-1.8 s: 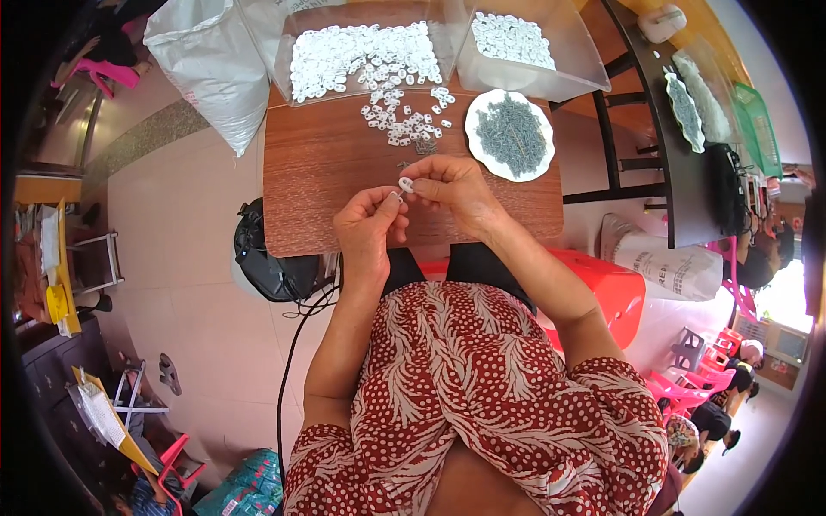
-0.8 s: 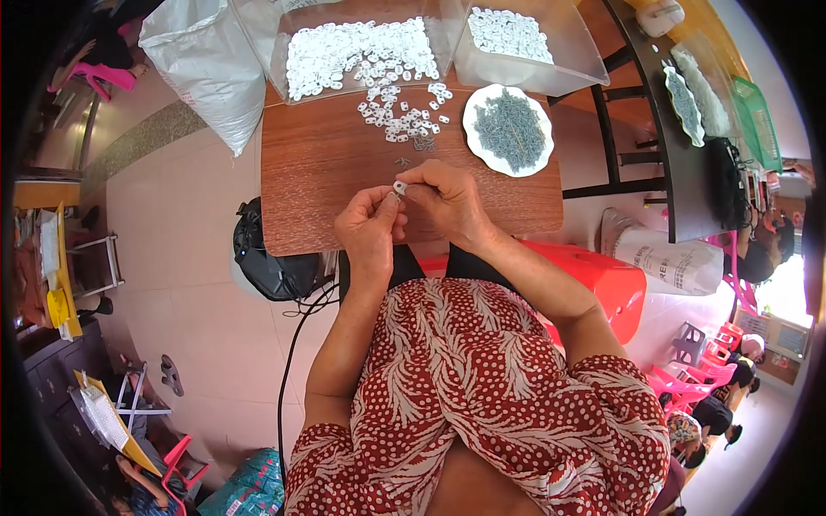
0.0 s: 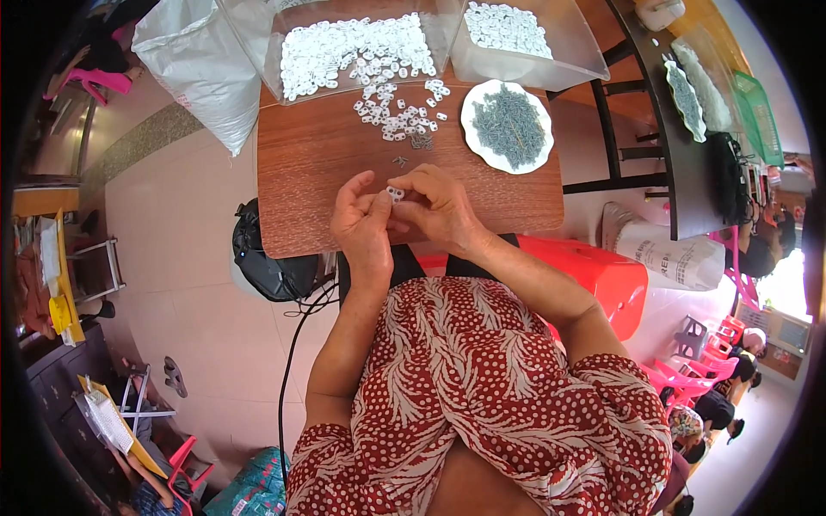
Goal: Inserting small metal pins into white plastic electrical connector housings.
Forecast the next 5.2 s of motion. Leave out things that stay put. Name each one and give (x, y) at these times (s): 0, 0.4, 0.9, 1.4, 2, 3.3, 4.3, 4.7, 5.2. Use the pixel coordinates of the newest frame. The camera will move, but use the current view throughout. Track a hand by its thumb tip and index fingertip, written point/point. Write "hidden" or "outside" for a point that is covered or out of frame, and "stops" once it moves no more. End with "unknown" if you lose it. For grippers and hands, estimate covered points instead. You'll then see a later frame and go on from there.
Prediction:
white oval plastic housing: (395, 192) (397, 193) (397, 193) (395, 191) (394, 201) (380, 212) (374, 207) (377, 213) (377, 205)
small white plastic insert: (392, 197) (394, 198) (394, 198) (393, 198) (394, 210) (380, 219) (372, 214) (376, 219) hidden
left hand: (384, 192)/(377, 176) (382, 191)/(381, 178) (384, 193)/(386, 185) (385, 194)/(386, 180) (381, 204)/(386, 189) (361, 221)/(372, 201) (352, 221)/(363, 198) (358, 221)/(368, 204) (357, 208)/(371, 202)
right hand: (399, 203)/(397, 187) (401, 203)/(397, 180) (405, 200)/(403, 180) (400, 203)/(399, 178) (395, 218)/(400, 185) (383, 221)/(389, 195) (375, 219)/(382, 190) (377, 223)/(383, 198) (382, 208)/(386, 193)

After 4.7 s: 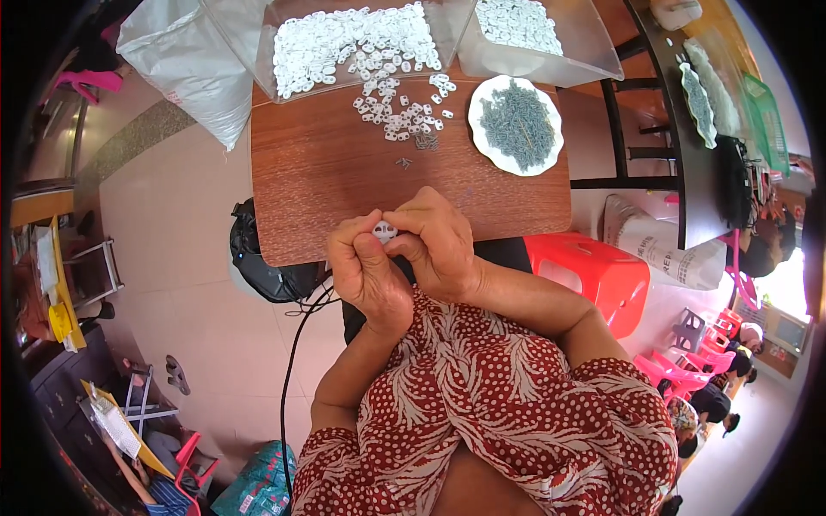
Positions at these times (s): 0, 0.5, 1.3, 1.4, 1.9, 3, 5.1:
white oval plastic housing: (385, 231) (383, 218) (510, 95) (529, 75) hidden hidden hidden
small bent metal pin: hidden hidden hidden hidden (392, 163) (391, 165) (428, 156)
left hand: (365, 241)/(374, 220) (362, 222)/(376, 213) (402, 175)/(407, 157) (399, 171)/(405, 151) (385, 168)/(384, 156) (383, 164)/(380, 167) (377, 141)/(372, 138)
right hand: (384, 241)/(391, 216) (389, 221)/(393, 207) (512, 102)/(516, 97) (530, 80)/(534, 76) (551, 28)/(553, 20) (399, 166)/(398, 160) (432, 157)/(434, 154)

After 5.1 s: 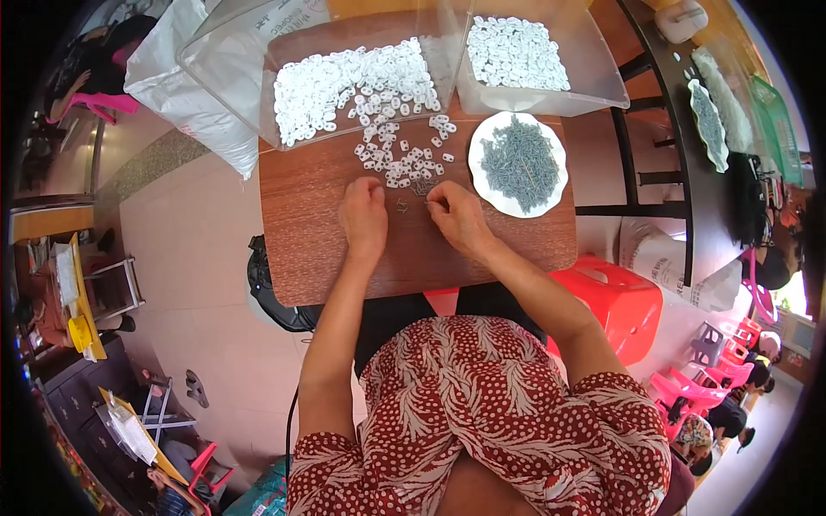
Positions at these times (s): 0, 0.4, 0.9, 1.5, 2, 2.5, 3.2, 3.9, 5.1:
small bent metal pin: (429, 201) (435, 207) (433, 211) (437, 218) (441, 225) (437, 229) (416, 254) (414, 265) (412, 266)
small white plastic insert: hidden hidden hidden hidden hidden (348, 193) (407, 261) (407, 270) (407, 268)
left hand: (379, 188)/(374, 184) (365, 120)/(348, 125) (350, 137)/(347, 134) (350, 138)/(340, 141) (350, 139)/(339, 140) (341, 190)/(338, 188) (410, 263)/(409, 251) (410, 271)/(410, 266) (408, 272)/(408, 269)
right hand: (433, 203)/(434, 199) (439, 209)/(439, 200) (439, 214)/(439, 207) (442, 221)/(441, 213) (447, 230)/(446, 221) (443, 235)/(442, 228) (425, 257)/(424, 249) (423, 266)/(423, 252) (420, 268)/(419, 256)

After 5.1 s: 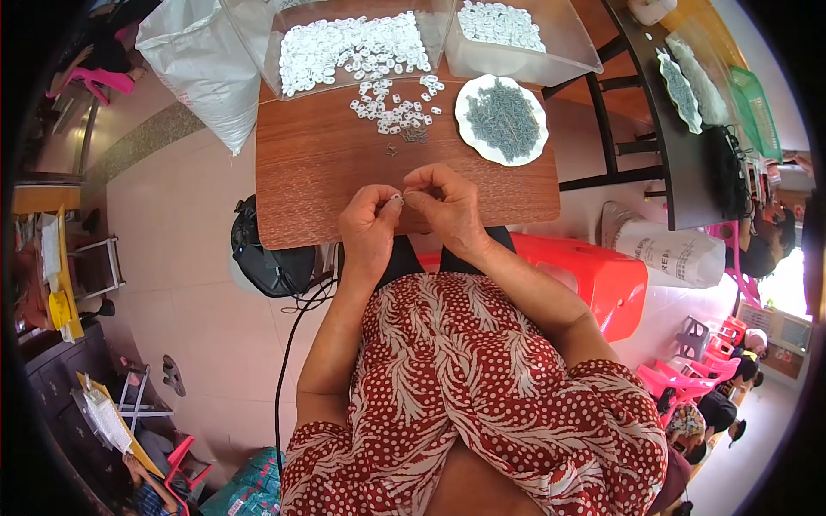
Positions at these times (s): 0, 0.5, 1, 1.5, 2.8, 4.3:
small bent metal pin: (401, 193) (397, 197) (393, 196) (390, 189) (353, 173) (434, 152)
small white plastic insert: (396, 197) (391, 198) (389, 198) (387, 192) (350, 179) (432, 158)
left hand: (397, 201)/(398, 198) (392, 203)/(393, 198) (389, 201)/(390, 197) (386, 193)/(390, 189) (349, 177)/(351, 175) (425, 151)/(427, 154)
right hand: (409, 195)/(409, 183) (405, 196)/(403, 192) (401, 195)/(398, 192) (397, 188)/(397, 188) (372, 84)/(363, 80) (446, 140)/(435, 140)

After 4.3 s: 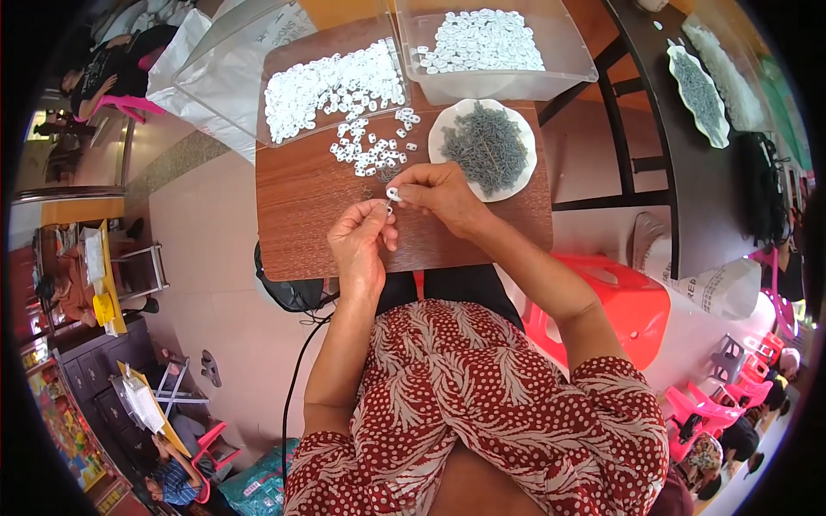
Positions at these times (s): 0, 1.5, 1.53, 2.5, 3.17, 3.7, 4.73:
small white plastic insert: (388, 209) (364, 210) (365, 210) (345, 209) (342, 214) (339, 218) (332, 226)
white oval plastic housing: (394, 193) (361, 203) (361, 203) (346, 204) (341, 208) (339, 211) (333, 220)
left hand: (379, 203)/(384, 204) (361, 209)/(357, 192) (361, 208)/(357, 192) (340, 208)/(337, 192) (338, 216)/(333, 197) (328, 217)/(332, 204) (322, 226)/(328, 213)
right hand: (400, 190)/(391, 190) (371, 202)/(367, 195) (370, 201)/(366, 195) (355, 208)/(346, 194) (351, 217)/(342, 196) (348, 222)/(340, 201) (343, 222)/(335, 209)

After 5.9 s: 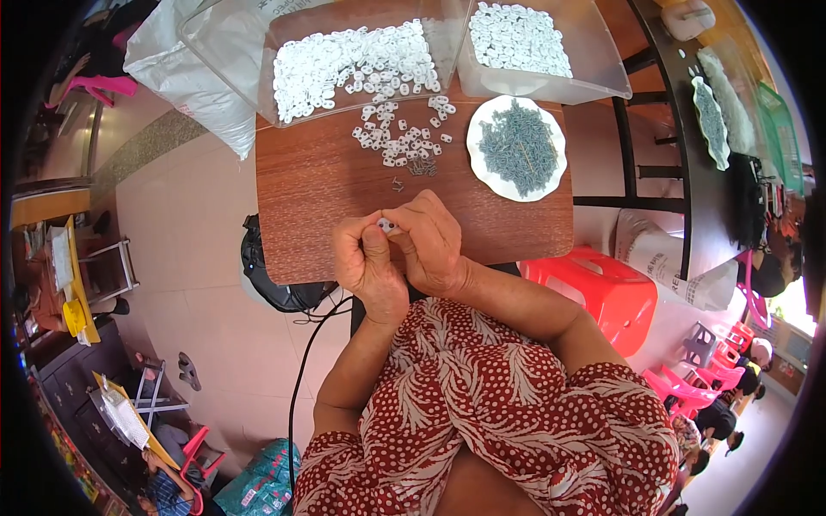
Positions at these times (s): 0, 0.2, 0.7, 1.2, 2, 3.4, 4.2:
white oval plastic housing: (386, 226) (380, 217) (386, 214) (510, 80) hidden hidden hidden
small bent metal pin: (398, 186) (398, 186) (398, 186) (398, 186) hidden (400, 192) (397, 224)
left hand: (373, 231)/(376, 218) (369, 224)/(369, 210) (374, 223)/(375, 204) (378, 206)/(374, 195) (353, 172)/(352, 167) (398, 200)/(390, 186) (387, 227)/(384, 216)
right hand: (394, 225)/(391, 208) (389, 219)/(385, 202) (396, 221)/(393, 205) (517, 89)/(516, 74) (402, 201)/(401, 196) (411, 197)/(412, 190) (405, 223)/(405, 212)

